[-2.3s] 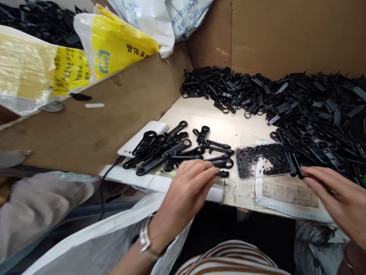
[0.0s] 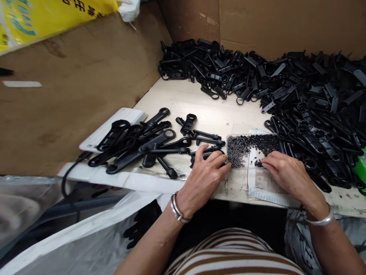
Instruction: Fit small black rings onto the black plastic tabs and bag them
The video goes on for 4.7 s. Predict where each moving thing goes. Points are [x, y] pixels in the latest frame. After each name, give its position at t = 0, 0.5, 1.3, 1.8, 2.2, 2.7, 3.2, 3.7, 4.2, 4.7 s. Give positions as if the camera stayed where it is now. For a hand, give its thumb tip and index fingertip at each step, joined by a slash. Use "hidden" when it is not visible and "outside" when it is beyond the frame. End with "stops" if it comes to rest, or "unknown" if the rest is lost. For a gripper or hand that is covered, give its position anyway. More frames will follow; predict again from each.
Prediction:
black plastic tab with ring end: [209, 165] [209, 165] [209, 165] [209, 165] [209, 165] [209, 165] [225, 176] [234, 174] [231, 168] [231, 170]
clear tray of small black parts: [254, 151] [254, 151] [254, 151] [254, 151] [254, 151] [254, 151] [246, 137] stops
tiny black insert: hidden hidden hidden hidden hidden hidden [252, 148] [264, 165] [261, 160] [262, 161]
left hand: [228, 165]/[231, 169] [222, 166]/[230, 169] [220, 168]/[230, 166] [206, 165]/[212, 165] [211, 168]/[213, 165] [202, 162]/[206, 162] [226, 174]/[227, 171] [234, 175]/[229, 181] [230, 166]/[230, 164] [233, 142]/[233, 149]
right hand: [265, 163]/[263, 168] [250, 161]/[253, 166] [251, 156]/[243, 159] [257, 156]/[248, 153] [263, 163]/[257, 163] [266, 168]/[256, 166] [258, 153]/[251, 150] [265, 169]/[265, 165] [263, 162]/[260, 160] [265, 163]/[261, 162]

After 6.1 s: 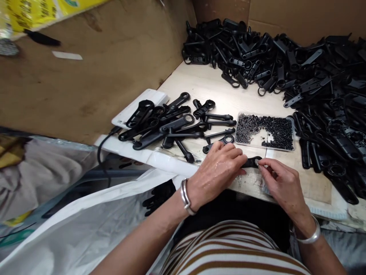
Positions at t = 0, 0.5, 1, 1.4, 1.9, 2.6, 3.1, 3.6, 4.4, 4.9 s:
tiny black insert: [259, 163] hidden hidden hidden hidden hidden hidden [279, 167] [285, 160] [276, 161]
tiny metal spring: hidden hidden hidden hidden hidden hidden hidden hidden [257, 128] [265, 158]
left hand: [245, 169]/[244, 164] [244, 168]/[241, 172] [245, 169]/[244, 170] [244, 169]/[245, 170] [243, 170]/[245, 171] [243, 171]/[245, 168] [243, 172]/[245, 167] [251, 152]/[248, 155] [254, 130]/[255, 134] [272, 162]/[265, 158]
right hand: [262, 167]/[257, 166] [260, 166]/[258, 169] [264, 170]/[260, 174] [264, 170]/[262, 176] [264, 173]/[260, 173] [265, 173]/[261, 177] [264, 173]/[262, 178] [279, 169]/[278, 169] [286, 162]/[285, 160] [277, 165]/[276, 160]

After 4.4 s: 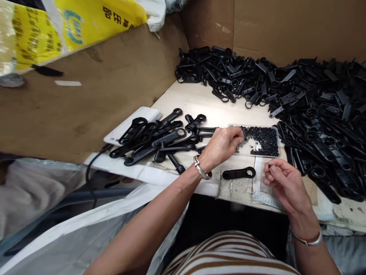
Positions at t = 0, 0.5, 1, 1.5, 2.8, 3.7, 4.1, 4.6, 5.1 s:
tiny black insert: [269, 166] [260, 167] [251, 170] [248, 172] [253, 176] [258, 174] [250, 172] hidden hidden
tiny metal spring: [244, 137] [248, 165] [246, 169] [247, 171] [252, 176] [257, 174] [248, 171] hidden hidden
left hand: [240, 139]/[242, 143] [253, 168]/[249, 165] [252, 170]/[245, 167] [252, 175]/[248, 170] [252, 183]/[255, 176] [231, 177]/[232, 183] [230, 179]/[232, 185] stops
right hand: [270, 167]/[269, 166] [261, 171]/[261, 166] [253, 173]/[252, 172] [252, 174]/[247, 175] [257, 179]/[253, 179] [261, 177]/[258, 179] [253, 177]/[250, 177] [247, 177]/[247, 184] [248, 175]/[244, 172]

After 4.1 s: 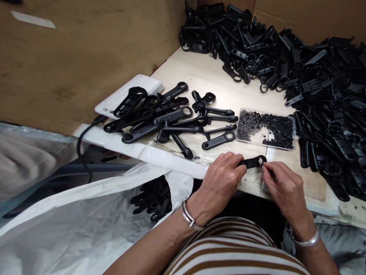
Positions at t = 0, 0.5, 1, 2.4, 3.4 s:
black plastic tab with ring end: [249, 163] [248, 162] [247, 162] [251, 161] [260, 158]
left hand: [241, 168]/[242, 174] [239, 168]/[241, 176] [240, 168]/[240, 176] [240, 166]/[244, 174] [250, 168]/[254, 175]
right hand: [266, 168]/[262, 168] [260, 168]/[258, 175] [261, 166]/[256, 163] [271, 162]/[272, 154] [267, 160]/[269, 147]

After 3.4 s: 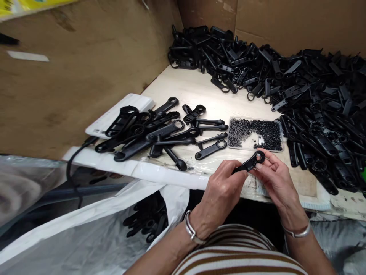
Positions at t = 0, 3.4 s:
left hand: [241, 173]/[246, 180] [239, 198]/[240, 185]
right hand: [256, 164]/[258, 151] [365, 199]/[346, 190]

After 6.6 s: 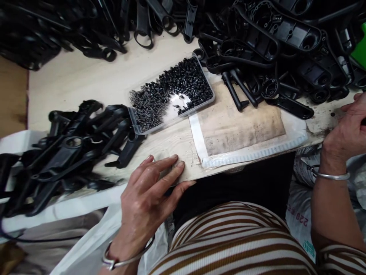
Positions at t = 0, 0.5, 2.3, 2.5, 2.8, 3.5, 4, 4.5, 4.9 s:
tiny black insert: hidden hidden hidden hidden hidden [175, 89] [175, 87] [151, 103] [140, 121]
left hand: [187, 178]/[188, 166] [188, 178]/[186, 165] [190, 175]/[187, 167] [194, 179]/[186, 171] [143, 182]/[152, 173] [132, 114]/[146, 125] [157, 96]/[169, 108] [89, 118]/[121, 121] [82, 121]/[122, 127]

